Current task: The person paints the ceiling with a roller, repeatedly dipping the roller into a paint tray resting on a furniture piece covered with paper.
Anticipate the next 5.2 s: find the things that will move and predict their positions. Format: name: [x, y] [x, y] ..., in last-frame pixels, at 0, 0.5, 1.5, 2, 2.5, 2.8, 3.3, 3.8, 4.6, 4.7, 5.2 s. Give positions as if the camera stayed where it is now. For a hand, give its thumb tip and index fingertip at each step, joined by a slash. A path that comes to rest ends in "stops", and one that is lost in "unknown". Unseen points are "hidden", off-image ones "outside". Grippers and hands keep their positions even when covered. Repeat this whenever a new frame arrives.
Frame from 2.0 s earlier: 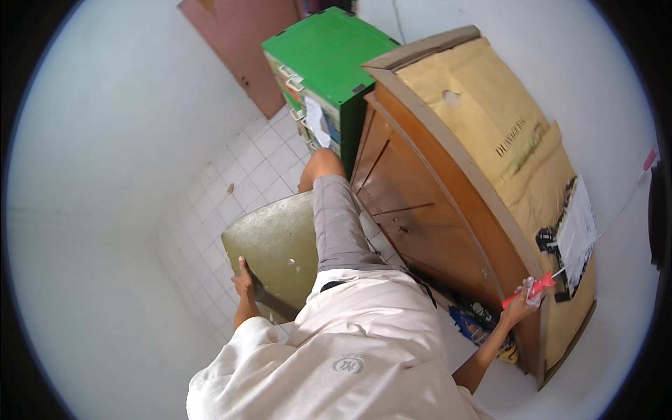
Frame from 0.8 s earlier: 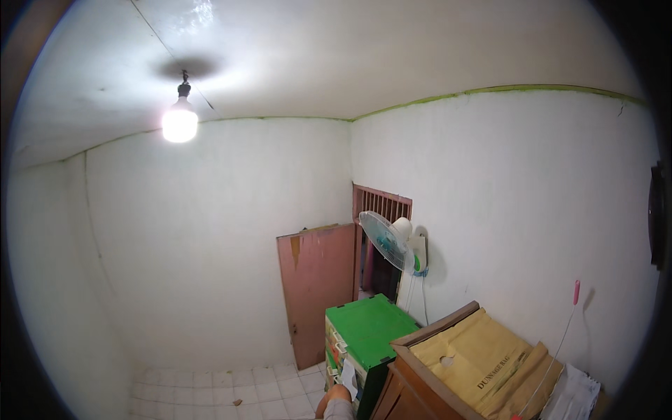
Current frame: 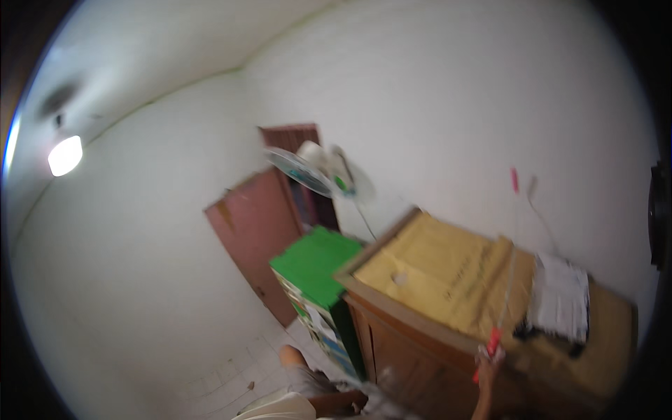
long pink paint roller with red handle: [509, 283] [509, 289] [510, 290] [538, 298] [571, 328] [569, 328] [574, 336] [576, 339] [575, 349] [571, 351] [560, 359]
left hand: [366, 409]/[367, 406] outside/[354, 415] [353, 406]/[356, 398] [359, 400]/[364, 381] [387, 286]/[357, 304] [390, 289]/[357, 305] [388, 291]/[353, 304] [387, 291]/[353, 303] [387, 291]/[350, 301] [387, 292]/[356, 301] [393, 301]/[364, 311]
right hand: [481, 348]/[487, 348] [484, 352]/[487, 351] [480, 353]/[485, 354] [509, 383]/[522, 375] [558, 393]/[574, 376] [563, 387]/[578, 370] [574, 397]/[588, 380] [580, 400]/[592, 380] [573, 419]/[588, 395] outside/[578, 398] outside

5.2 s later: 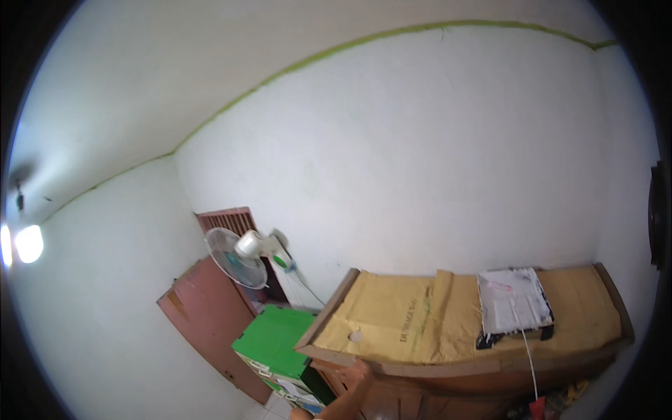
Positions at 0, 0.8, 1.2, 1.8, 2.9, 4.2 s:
long pink paint roller with red handle: [527, 349] [376, 147] [308, 119] [321, 111] [198, 136] [348, 90]
left hand: [355, 357]/[333, 372] [373, 352]/[356, 372] [376, 353]/[359, 371] [378, 354]/[360, 372] [386, 355]/[366, 371] [301, 407]/[292, 408]
right hand: [534, 416]/[538, 411] [444, 256]/[441, 249] [361, 188]/[369, 190] [378, 198]/[379, 189] [246, 179]/[259, 185] [446, 271]/[435, 238]

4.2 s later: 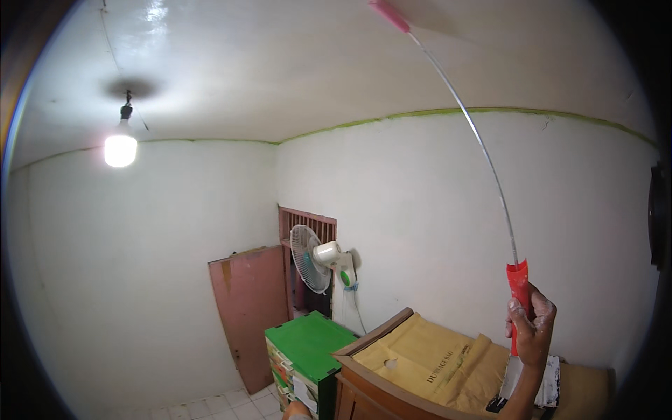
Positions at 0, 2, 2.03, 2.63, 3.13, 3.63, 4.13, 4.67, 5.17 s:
long pink paint roller with red handle: [491, 168] [327, 154] [335, 157] [314, 152] [327, 152] [354, 153] [312, 157] [376, 157] [320, 153]
right hand: [514, 298]/[512, 278] [351, 211]/[356, 213] [357, 217]/[360, 217] [332, 191]/[336, 196] [347, 192]/[350, 194] [378, 209]/[378, 210] [330, 213]/[333, 219] [399, 263]/[397, 266] [344, 212]/[351, 227]

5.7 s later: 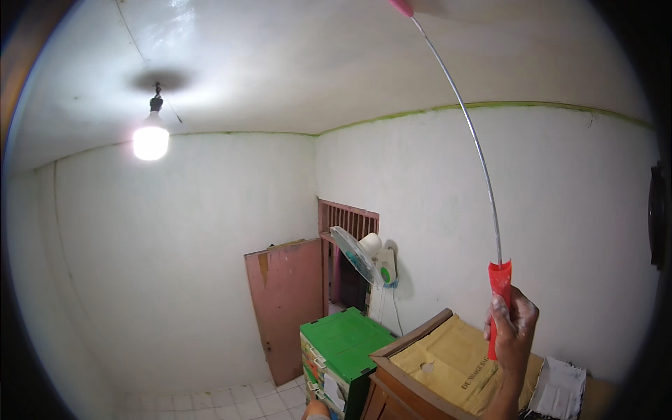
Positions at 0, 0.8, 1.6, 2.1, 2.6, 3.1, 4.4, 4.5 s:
long pink paint roller with red handle: [484, 166] [396, 151] [453, 144] [456, 146] [317, 138] [433, 222] [487, 376] [489, 372]
right hand: [497, 299]/[490, 297] [430, 265]/[430, 264] [485, 294]/[479, 291] [496, 278]/[488, 281] [342, 181]/[353, 198] [427, 334]/[426, 337] outside outside

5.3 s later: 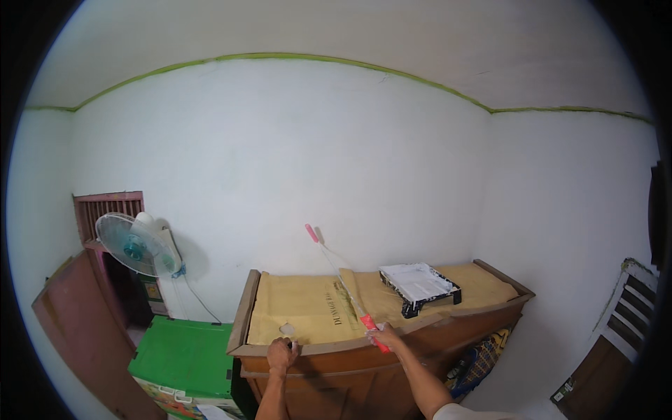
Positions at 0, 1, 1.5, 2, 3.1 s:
left hand: [296, 343]/[290, 345] [294, 343]/[288, 347] [292, 344]/[286, 347] [292, 347]/[284, 349] [316, 359]/[293, 346]

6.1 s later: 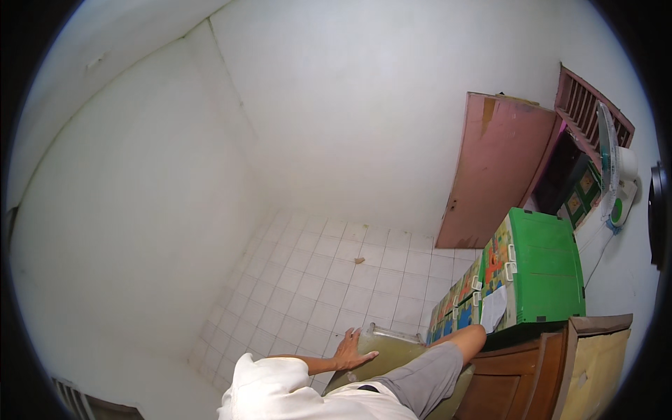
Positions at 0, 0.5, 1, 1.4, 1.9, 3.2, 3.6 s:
left hand: [376, 354]/[357, 329] [378, 355]/[359, 329] [377, 355]/[358, 330] [373, 351]/[356, 332] [399, 335]/[383, 314] [437, 328]/[425, 307] [434, 325]/[424, 301]

